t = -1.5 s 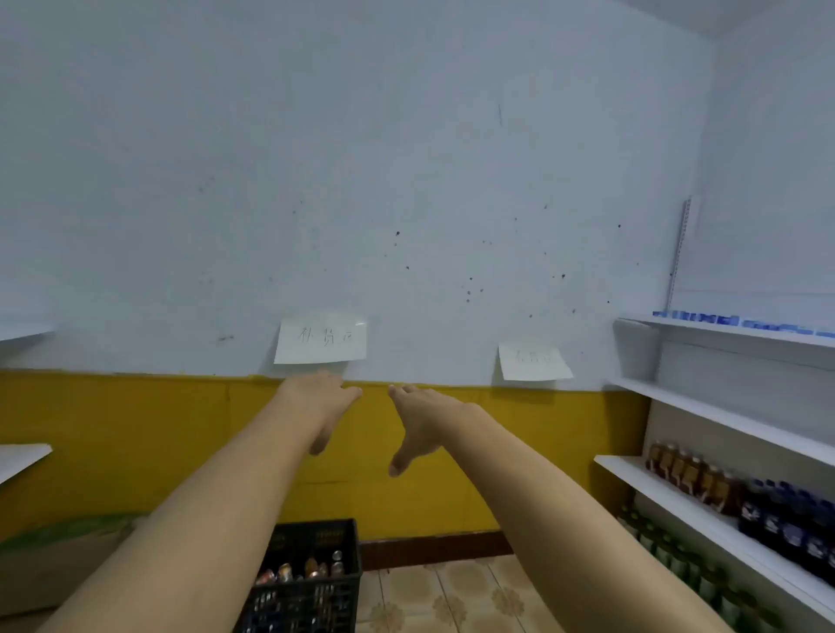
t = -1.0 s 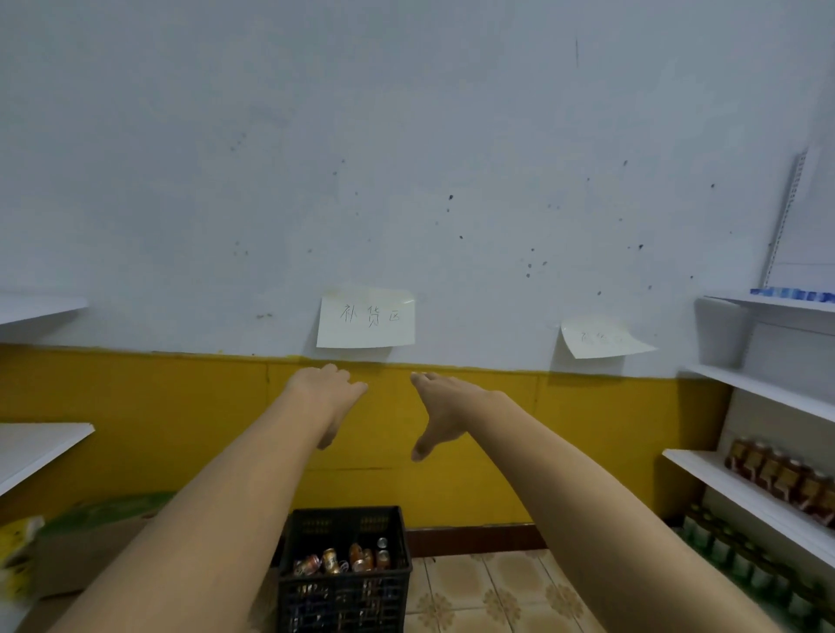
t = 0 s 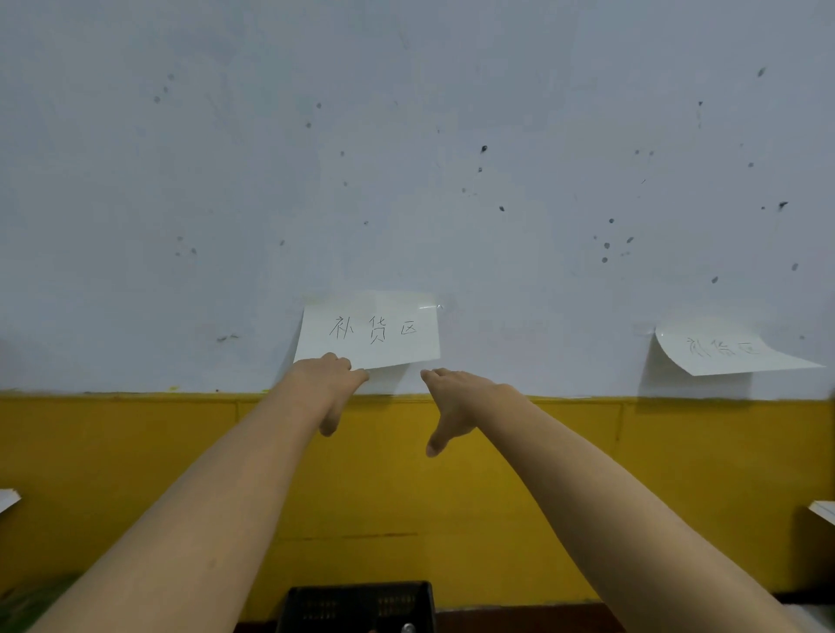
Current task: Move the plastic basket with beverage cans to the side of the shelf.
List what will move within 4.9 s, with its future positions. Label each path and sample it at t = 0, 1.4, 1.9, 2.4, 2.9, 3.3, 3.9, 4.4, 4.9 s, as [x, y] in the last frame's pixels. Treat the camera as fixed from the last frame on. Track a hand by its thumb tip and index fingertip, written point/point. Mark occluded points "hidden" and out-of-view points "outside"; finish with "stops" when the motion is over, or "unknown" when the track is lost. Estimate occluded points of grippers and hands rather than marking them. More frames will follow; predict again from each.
black plastic basket: [357, 611] [357, 611] [357, 611] outside outside [356, 627] [350, 582] [386, 597] [498, 626]
left hand: [325, 423]/[363, 370] [306, 527]/[303, 513] outside/[279, 615] outside outside [303, 609]/[283, 626] [285, 552]/[266, 568] [333, 546]/[329, 546] [444, 554]/[440, 550]
right hand: [426, 452]/[425, 378] [382, 511]/[392, 486] [405, 621]/[426, 598] [408, 632]/outside [402, 604]/[419, 631] [404, 601]/[421, 625] [421, 556]/[444, 580] [460, 609]/outside outside

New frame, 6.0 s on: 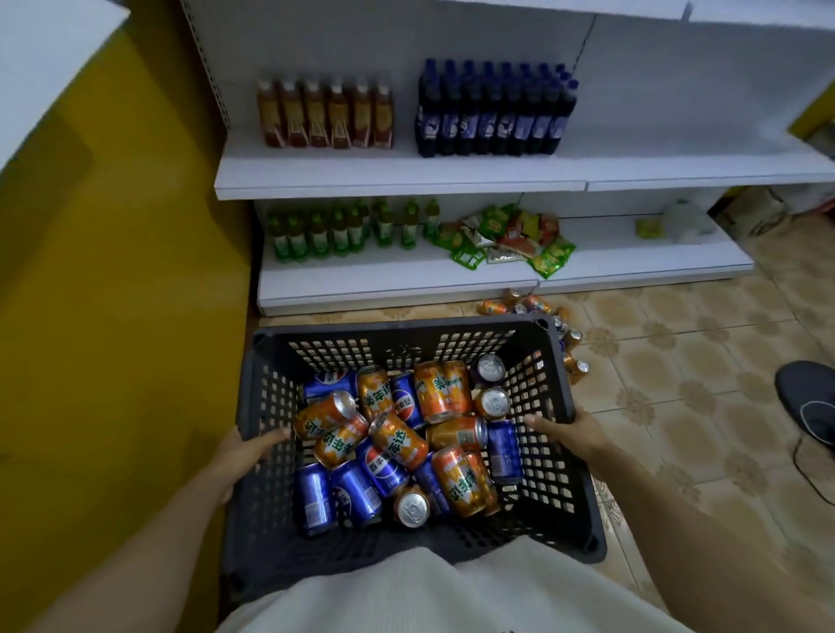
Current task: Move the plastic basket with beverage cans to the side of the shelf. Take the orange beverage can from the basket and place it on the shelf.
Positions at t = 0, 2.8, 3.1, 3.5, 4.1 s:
black plastic basket: [411, 450] [336, 341] [337, 348] [303, 346] [303, 346]
orange Mirinda can: [458, 480] [458, 480] [458, 480] [458, 480] [357, 351]
left hand: [295, 431]/[275, 427] [275, 294]/[269, 305] [273, 310]/[267, 318] [271, 315]/[249, 307] [357, 342]/[353, 342]
right hand: [525, 423]/[540, 412] [378, 289]/[387, 298] [377, 299]/[389, 310] [366, 303]/[382, 292] [351, 361]/[368, 354]

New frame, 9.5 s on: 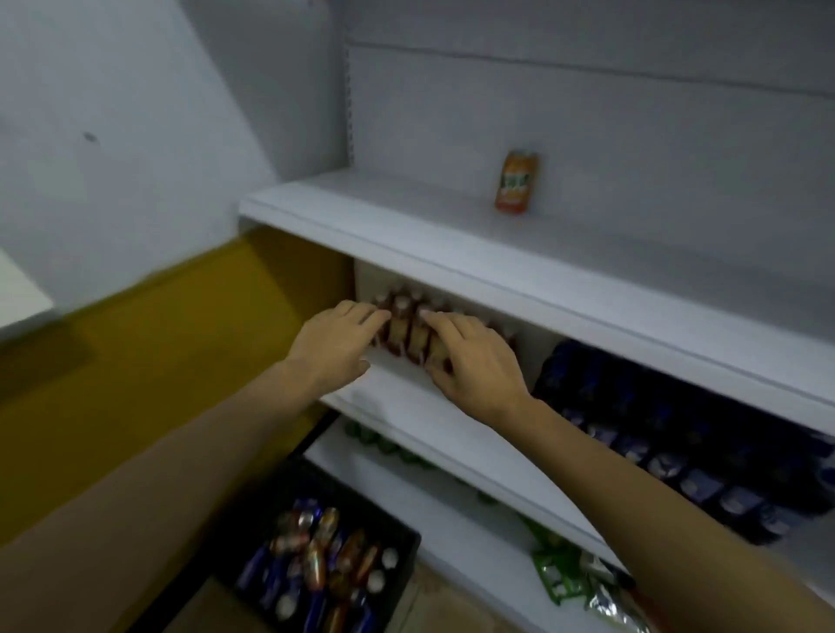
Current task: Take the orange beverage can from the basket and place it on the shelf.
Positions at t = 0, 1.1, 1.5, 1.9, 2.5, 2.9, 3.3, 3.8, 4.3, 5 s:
orange Mirinda can: hidden [254, 564] [274, 576] [291, 586] [269, 455] [235, 402] [237, 353] [331, 267] [544, 216] [544, 202]
left hand: [375, 355]/[391, 302] outside/[224, 623] [264, 596]/[271, 572] [287, 604]/[292, 558] [270, 452]/[277, 464] [214, 401]/[239, 414] [216, 362]/[207, 335] [307, 291]/[308, 248] [504, 235]/[519, 178] [505, 179]/[536, 146]
right hand: [429, 362]/[424, 308] [293, 603]/[295, 572] [283, 603]/[277, 593] [291, 598]/[285, 577] [280, 421]/[278, 427] [256, 356]/[225, 378] [206, 316]/[240, 315] [300, 252]/[305, 181] [531, 200]/[531, 162] [543, 183]/[547, 159]

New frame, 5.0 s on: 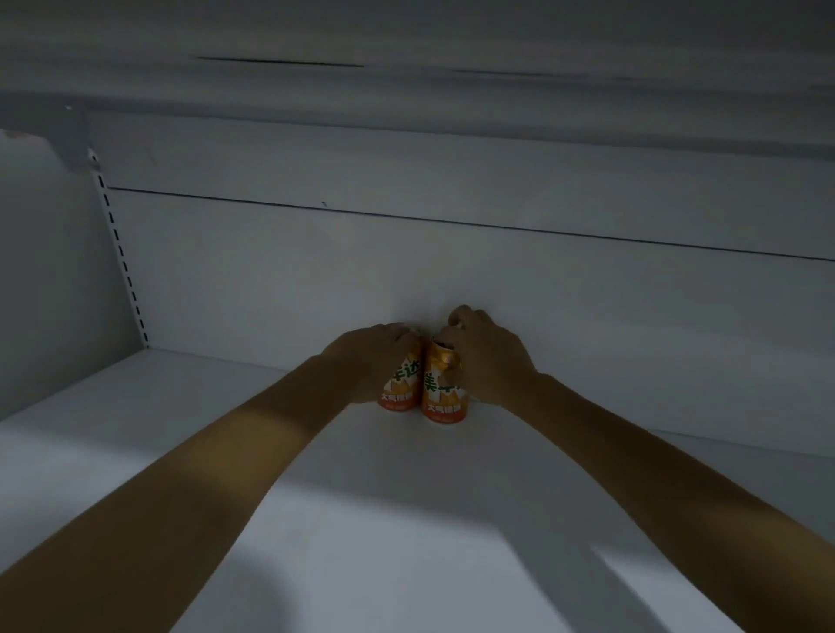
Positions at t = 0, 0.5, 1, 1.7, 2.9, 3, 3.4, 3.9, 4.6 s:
left hand: [384, 375]/[419, 321] [346, 378]/[386, 311] outside outside outside outside outside outside outside
right hand: [441, 374]/[438, 336] [420, 388]/[411, 330] outside outside outside outside outside outside outside

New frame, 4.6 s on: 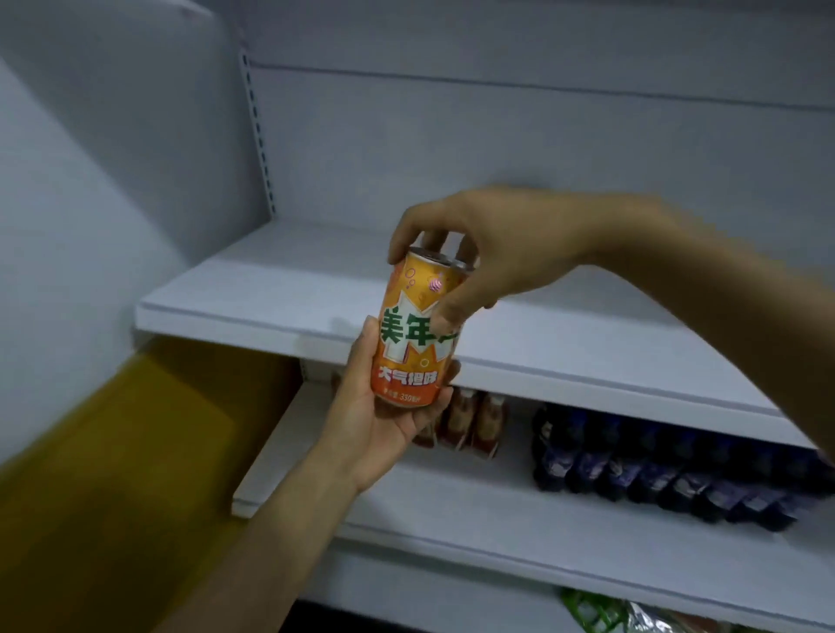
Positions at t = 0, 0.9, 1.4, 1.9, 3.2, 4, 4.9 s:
orange Mirinda can: [420, 329] [501, 240] [501, 234] [497, 235] hidden hidden hidden
left hand: [379, 319]/[431, 328] [517, 256]/[491, 235] [517, 254]/[491, 233] [511, 255]/[487, 232] outside/[182, 578] outside outside
right hand: [428, 326]/[385, 261] [510, 227]/[486, 196] [522, 213]/[507, 182] [514, 218]/[498, 195] [292, 597]/[270, 522] outside outside

